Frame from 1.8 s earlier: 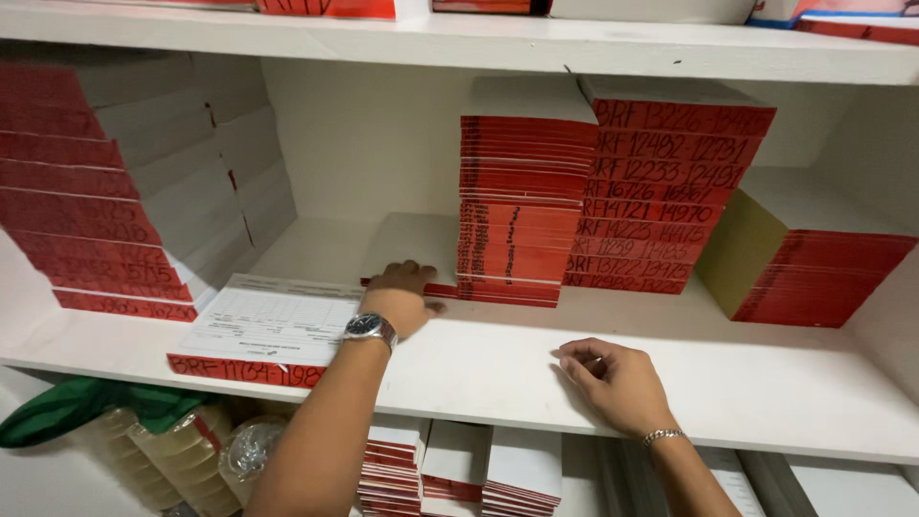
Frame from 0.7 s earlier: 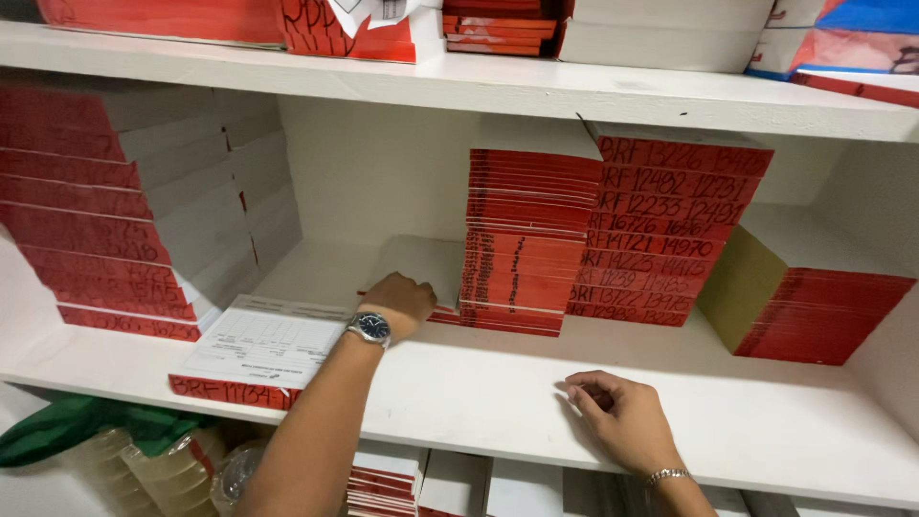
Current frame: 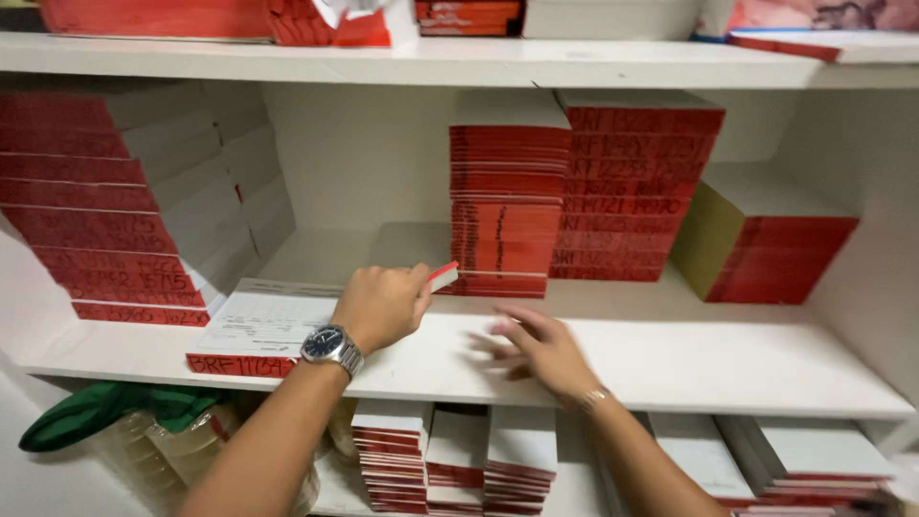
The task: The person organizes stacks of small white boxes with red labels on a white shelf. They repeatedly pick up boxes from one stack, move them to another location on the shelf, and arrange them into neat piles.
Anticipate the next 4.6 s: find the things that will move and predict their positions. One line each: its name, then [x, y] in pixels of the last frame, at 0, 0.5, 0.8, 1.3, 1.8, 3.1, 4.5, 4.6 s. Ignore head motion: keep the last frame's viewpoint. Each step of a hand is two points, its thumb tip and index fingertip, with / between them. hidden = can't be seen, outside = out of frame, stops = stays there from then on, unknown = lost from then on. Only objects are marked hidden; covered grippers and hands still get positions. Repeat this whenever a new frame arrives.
thin white booklet with red spine: [427, 280] [459, 336] [617, 330] [697, 364] [801, 300] [774, 189] stops
left hand: [425, 289]/[415, 293] [511, 382]/[492, 378] [565, 389]/[546, 376] [643, 344]/[638, 326] [659, 325]/[659, 323] [681, 353]/[687, 353] [632, 336]/[635, 344] [596, 336]/[597, 338]
right hand: [501, 324]/[495, 318] [509, 357]/[516, 360] [652, 343]/[637, 335] [772, 388]/[758, 389] [857, 335]/[864, 327] [754, 212]/[753, 199] [635, 326]/[633, 312] [603, 327]/[600, 313]

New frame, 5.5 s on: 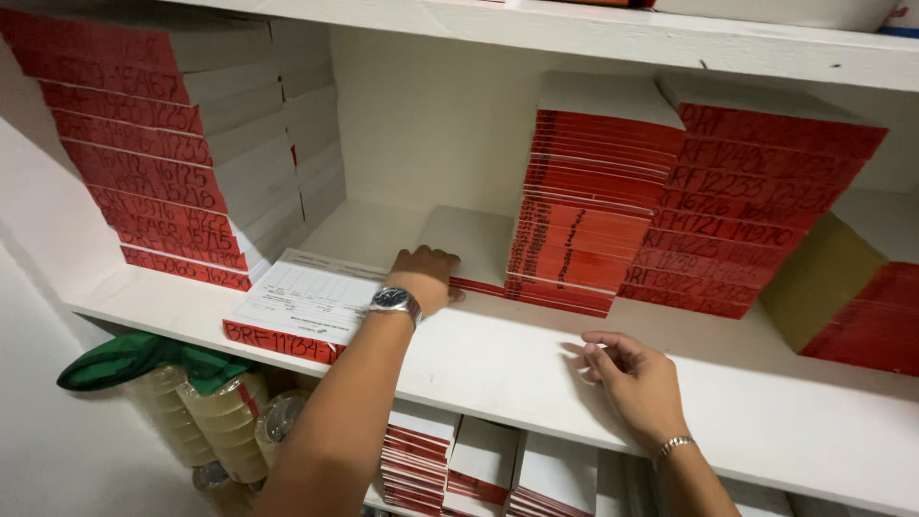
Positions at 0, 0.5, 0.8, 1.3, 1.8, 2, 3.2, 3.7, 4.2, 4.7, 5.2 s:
thin white booklet with red spine: [465, 244] [473, 242] [475, 239] [462, 276] [517, 352] [587, 370] outside outside outside outside outside
left hand: [465, 294]/[455, 265] [467, 281]/[457, 264] [436, 257]/[453, 257] [446, 282]/[450, 279] [565, 414]/[558, 394] [567, 415]/[607, 398] [668, 399]/[653, 400] [670, 401]/[652, 403] [672, 403]/[650, 406] [672, 402]/[653, 406] [623, 377]/[615, 377]
right hand: [588, 347]/[583, 342] [595, 341]/[586, 340] [597, 341]/[587, 342] [577, 338]/[574, 327] [562, 375]/[567, 380] [626, 394]/[619, 381] outside [888, 263]/outside [812, 269]/outside [892, 275]/outside [636, 356]/[629, 330]

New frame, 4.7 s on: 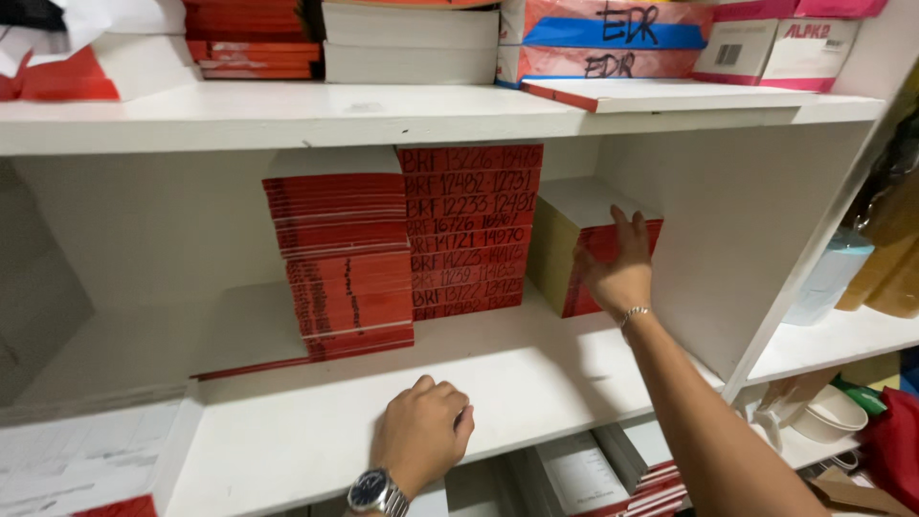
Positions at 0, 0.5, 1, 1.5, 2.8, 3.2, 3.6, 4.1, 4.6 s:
thin white booklet with red spine: [247, 327] [247, 327] [247, 327] [255, 315] [244, 400] [263, 423] [374, 430] [530, 353] [649, 222]
left hand: [468, 411]/[457, 420] [421, 407]/[418, 409] [298, 384]/[292, 348] [293, 361]/[286, 350] [275, 396]/[269, 390] [343, 453]/[325, 443] [408, 491]/[389, 461] [425, 411]/[418, 396] [449, 408]/[441, 392]
right hand: [577, 252]/[611, 211] [434, 380]/[424, 358] [429, 386]/[420, 368] [424, 379]/[420, 368] [352, 416]/[358, 391] [333, 419]/[328, 434] [432, 417]/[425, 425] [589, 358]/[582, 350] [695, 257]/[694, 253]

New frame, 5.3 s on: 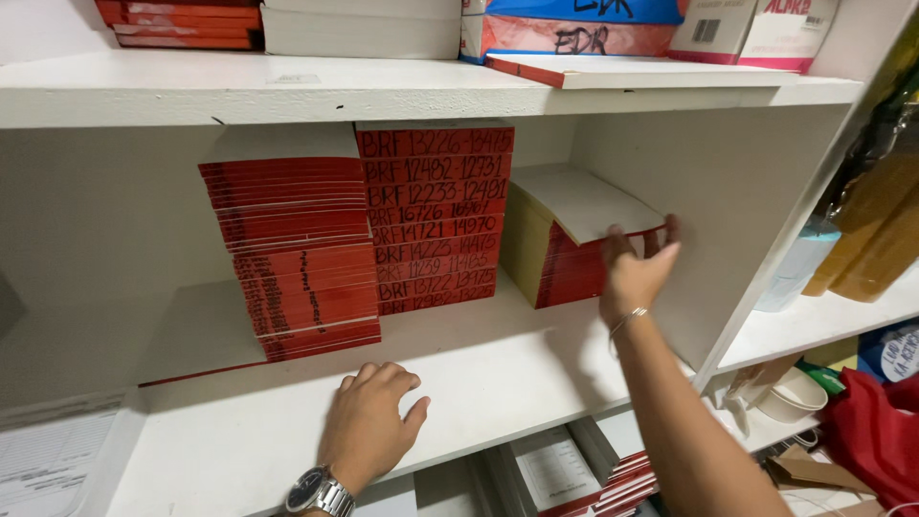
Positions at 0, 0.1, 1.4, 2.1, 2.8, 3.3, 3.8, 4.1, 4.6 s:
thin white booklet with red spine: [586, 201] [585, 201] [551, 193] stops
thin white booklet with red spine: [201, 333] [201, 333] [201, 333] [201, 333] [201, 328] [213, 313] [179, 323] [146, 321] [434, 398]
left hand: [425, 401]/[417, 386] [425, 402]/[417, 386] [426, 404]/[418, 388] [418, 403]/[411, 396] [216, 377]/[204, 358] [217, 357]/[210, 351] [109, 341]/[137, 324] [116, 315]/[99, 335] [420, 422]/[422, 412]
right hand: [616, 228]/[664, 217] [597, 233]/[652, 216] [531, 261]/[528, 256] [527, 306]/[527, 256] [421, 396]/[423, 386] [422, 393]/[427, 385] [426, 389]/[430, 381] [397, 401]/[392, 393] [436, 364]/[408, 405]

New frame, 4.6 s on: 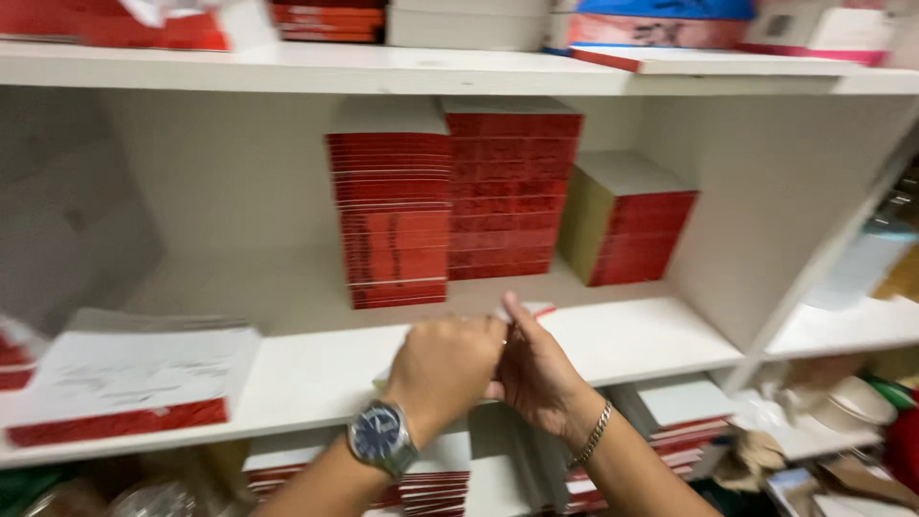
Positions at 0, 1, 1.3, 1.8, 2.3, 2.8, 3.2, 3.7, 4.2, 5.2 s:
thin white booklet with red spine: [495, 327] [673, 187] [638, 168] [629, 163] stops
thick printed form pad with red BRF label: [136, 376] [136, 376] [136, 376] [136, 376] [136, 376] [136, 376] [158, 375] [171, 377] [171, 352] [188, 272]
left hand: [482, 349]/[484, 340] [519, 362]/[510, 353] [517, 361]/[505, 357] [518, 364]/[503, 360] [515, 361]/[503, 359] [289, 389]/[294, 381] [37, 421]/outside [57, 417]/[30, 437] [118, 373]/[46, 378] [186, 270]/[148, 306]
right hand: [498, 301]/[473, 333] [700, 212]/[692, 209] [644, 191]/[700, 191] [613, 198]/[613, 179] [608, 193]/[608, 180] [353, 360]/[344, 336] [199, 434]/[196, 368] [220, 424]/[226, 361] [205, 426]/[205, 369] [225, 394]/[250, 314]

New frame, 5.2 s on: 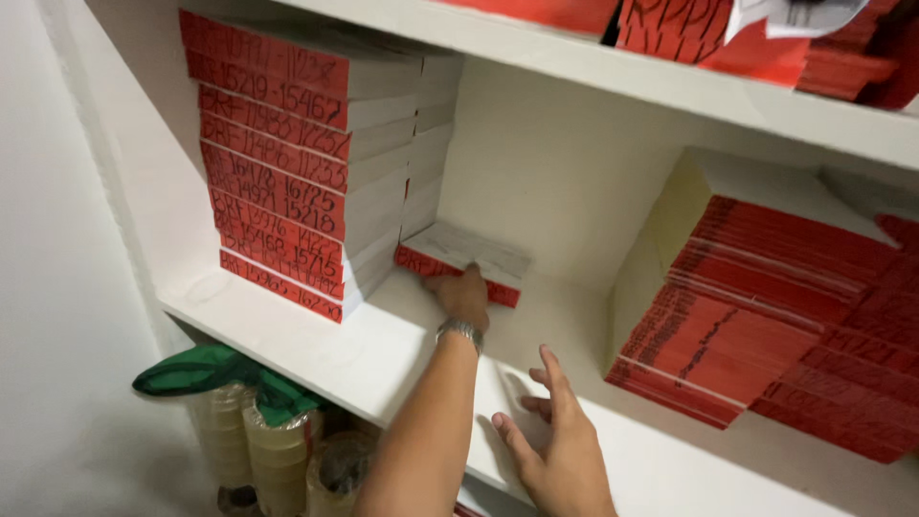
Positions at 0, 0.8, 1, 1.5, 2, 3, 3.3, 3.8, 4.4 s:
thick printed form pad with red BRF label: [462, 261] [468, 261] [471, 261] [467, 259] [482, 259] [559, 280] stops
thick pad labeled BRF 13226: [879, 205] [879, 205] [879, 205] [879, 205] [879, 205] [882, 253] [893, 257] [883, 242] outside
left hand: [471, 263]/[427, 279] [478, 270]/[413, 262] [506, 304]/[446, 245] [516, 312]/[457, 260] [526, 315]/[468, 263] [638, 331]/[586, 331] [812, 398]/[792, 366] outside outside
right hand: [498, 420]/[544, 348] [501, 411]/[535, 353] [500, 410]/[534, 352] [500, 416]/[527, 360] [682, 416]/[688, 403] outside outside outside outside

